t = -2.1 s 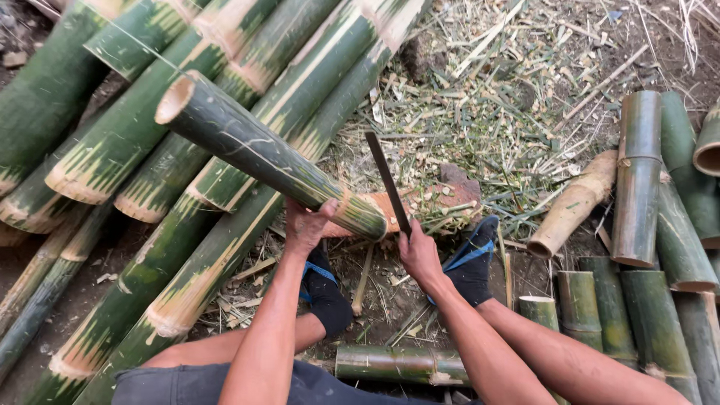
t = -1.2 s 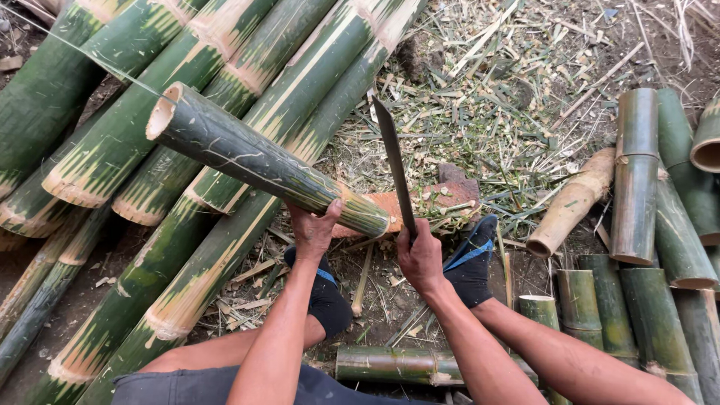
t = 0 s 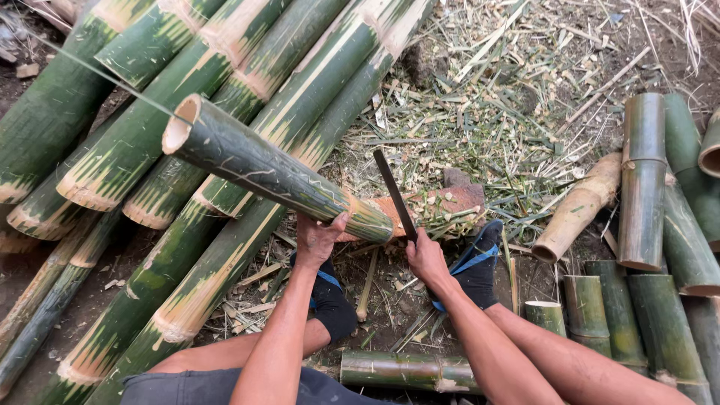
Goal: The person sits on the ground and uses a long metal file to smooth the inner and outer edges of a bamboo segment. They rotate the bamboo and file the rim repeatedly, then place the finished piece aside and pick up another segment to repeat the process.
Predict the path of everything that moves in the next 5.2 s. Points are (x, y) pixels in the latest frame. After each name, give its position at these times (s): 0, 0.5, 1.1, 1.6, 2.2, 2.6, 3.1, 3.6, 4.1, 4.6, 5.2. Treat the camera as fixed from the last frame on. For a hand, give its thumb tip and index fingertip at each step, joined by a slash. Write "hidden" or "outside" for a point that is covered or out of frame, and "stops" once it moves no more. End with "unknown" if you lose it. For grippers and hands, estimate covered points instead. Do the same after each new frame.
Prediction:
long dark metal blade: (395, 195) (389, 205) (387, 192) (391, 199) (393, 193) (390, 202) (411, 166) (401, 171) (402, 172) (398, 176) (398, 178)
left hand: (345, 216)/(318, 189) (343, 209)/(305, 182) (349, 213)/(324, 187) (347, 213)/(325, 193) (348, 220)/(334, 194) (345, 215)/(315, 185) (350, 210)/(316, 189) (354, 211)/(324, 193) stops

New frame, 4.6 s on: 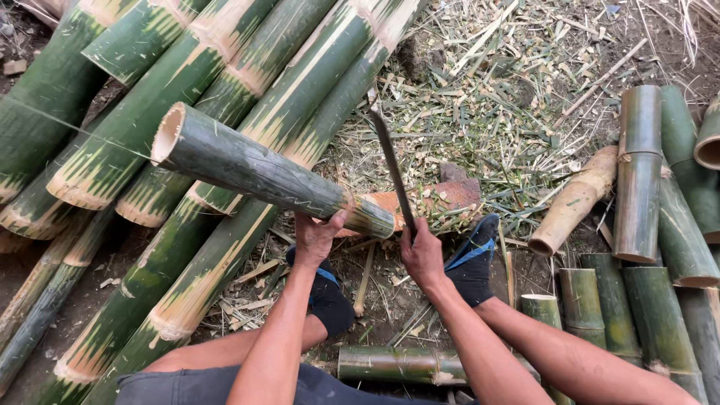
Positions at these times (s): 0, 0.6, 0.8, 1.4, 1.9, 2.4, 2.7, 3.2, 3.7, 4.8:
long dark metal blade: (394, 171) (394, 173) (395, 174) (396, 188) (385, 186) (393, 183) (385, 178) (388, 174) (383, 191) (390, 172)
left hand: (344, 213)/(320, 185) (352, 208)/(321, 190) (351, 207)/(321, 190) (346, 209)/(322, 191) (350, 214)/(327, 190) (346, 213)/(333, 195) (346, 211)/(329, 195) (344, 216)/(337, 200) (345, 215)/(336, 196) (348, 210)/(318, 192)

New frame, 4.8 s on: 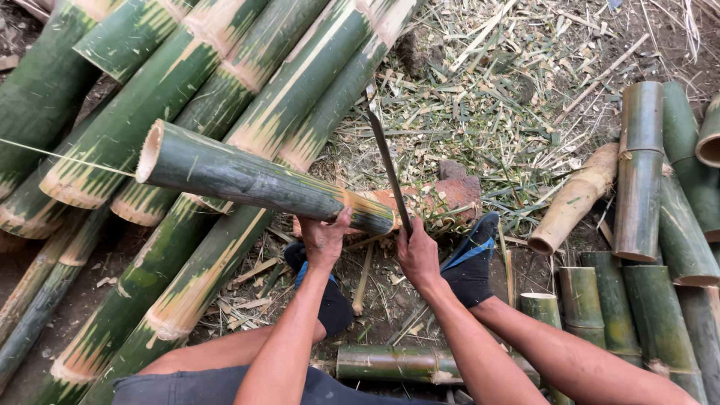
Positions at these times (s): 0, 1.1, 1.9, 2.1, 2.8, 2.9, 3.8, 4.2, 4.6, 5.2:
long dark metal blade: (389, 171) (388, 192) (386, 184) (385, 168) (393, 173) (385, 187) (398, 170) (398, 193) stops
left hand: (347, 209)/(316, 191) (349, 214)/(327, 194) (348, 210)/(325, 195) (350, 211)/(333, 198) (349, 212)/(340, 199) (354, 213)/(343, 197) (347, 215)/(326, 199) (347, 212)/(320, 196) (348, 212)/(327, 194) (350, 214)/(331, 191)

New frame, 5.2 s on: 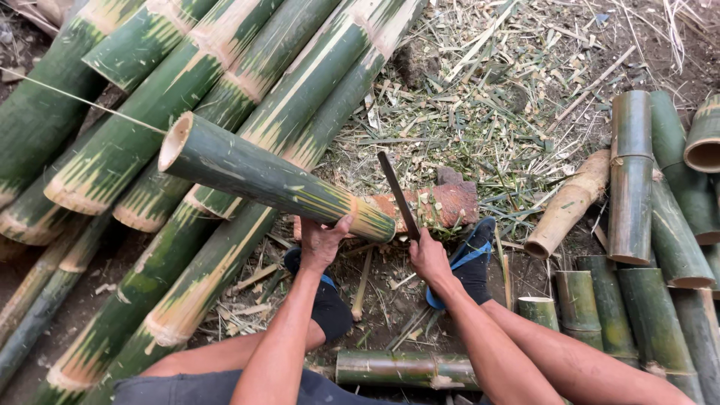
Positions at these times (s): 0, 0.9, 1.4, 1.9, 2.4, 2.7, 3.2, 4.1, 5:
green bamboo segment with yellow streaks: (276, 185) (269, 191) (260, 189) (266, 189) (258, 192) (260, 193) (265, 189) (259, 204) (395, 229)
long dark metal blade: (399, 196) (400, 212) (400, 164) (390, 174) (398, 158) (391, 181) (389, 192) (383, 180) (395, 174)
left hand: (350, 218)/(331, 196) (347, 218)/(330, 199) (337, 208)/(326, 198) (346, 209)/(333, 198) (336, 208)/(322, 199) (340, 215)/(332, 203) (339, 215)/(332, 202) (321, 231)/(316, 209) (364, 214)/(384, 215)
right hand: (410, 239)/(417, 231) (409, 258)/(417, 254) (406, 220)/(410, 223) (400, 225)/(405, 227) (402, 219)/(407, 220) (404, 227)/(412, 223) (403, 235)/(409, 231) (405, 232)/(411, 230) (412, 261)/(412, 237)

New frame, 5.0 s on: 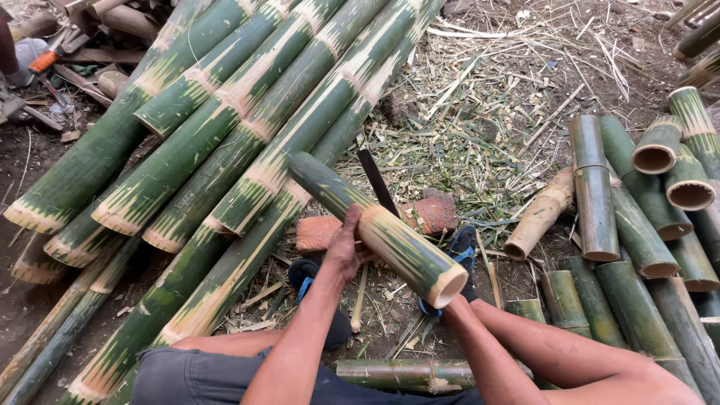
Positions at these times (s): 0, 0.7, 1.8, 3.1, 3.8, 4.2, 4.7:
green bamboo segment with yellow streaks: (380, 230) (368, 226) (286, 184) (272, 186) (276, 194) stops
long dark metal blade: (380, 189) (382, 190) (391, 236) (370, 205) (379, 206) (377, 212) (372, 208)
left hand: (351, 213)/(372, 223) (397, 250)/(368, 209) (314, 189)/(275, 181) (320, 194)/(271, 196) (339, 205)/(295, 199) (336, 209)/(299, 203) (335, 213)/(304, 201)
right hand: (401, 264)/(400, 243) (403, 256)/(408, 229) (402, 278)/(412, 271) (390, 247)/(396, 242) stops

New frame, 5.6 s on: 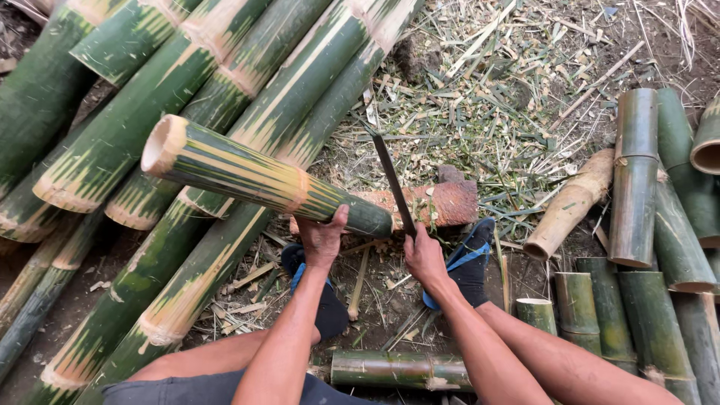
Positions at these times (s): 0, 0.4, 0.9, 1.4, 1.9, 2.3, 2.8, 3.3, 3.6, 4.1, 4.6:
long dark metal blade: (394, 185) (390, 196) (380, 192) (382, 186) (390, 188) (386, 194) (385, 197) (383, 196) (391, 203) (387, 179) (385, 183)
left hand: (346, 209)/(320, 195) (346, 211)/(325, 193) (339, 215)/(326, 195) (335, 215)/(328, 203) (336, 207)/(319, 188) (337, 208)/(326, 192) (338, 212)/(327, 192) (339, 216)/(332, 194) (330, 207)/(309, 186) (338, 210)/(324, 197) (341, 212)/(323, 199)
right hand: (409, 233)/(414, 229) (403, 240)/(409, 232) (403, 239)/(408, 238) (405, 236)/(410, 235) (404, 240)/(413, 238) (402, 240)/(409, 233) (403, 240)/(409, 234) (404, 239)/(409, 226) (401, 249)/(409, 245) (402, 233)/(409, 233) (403, 231)/(409, 232)

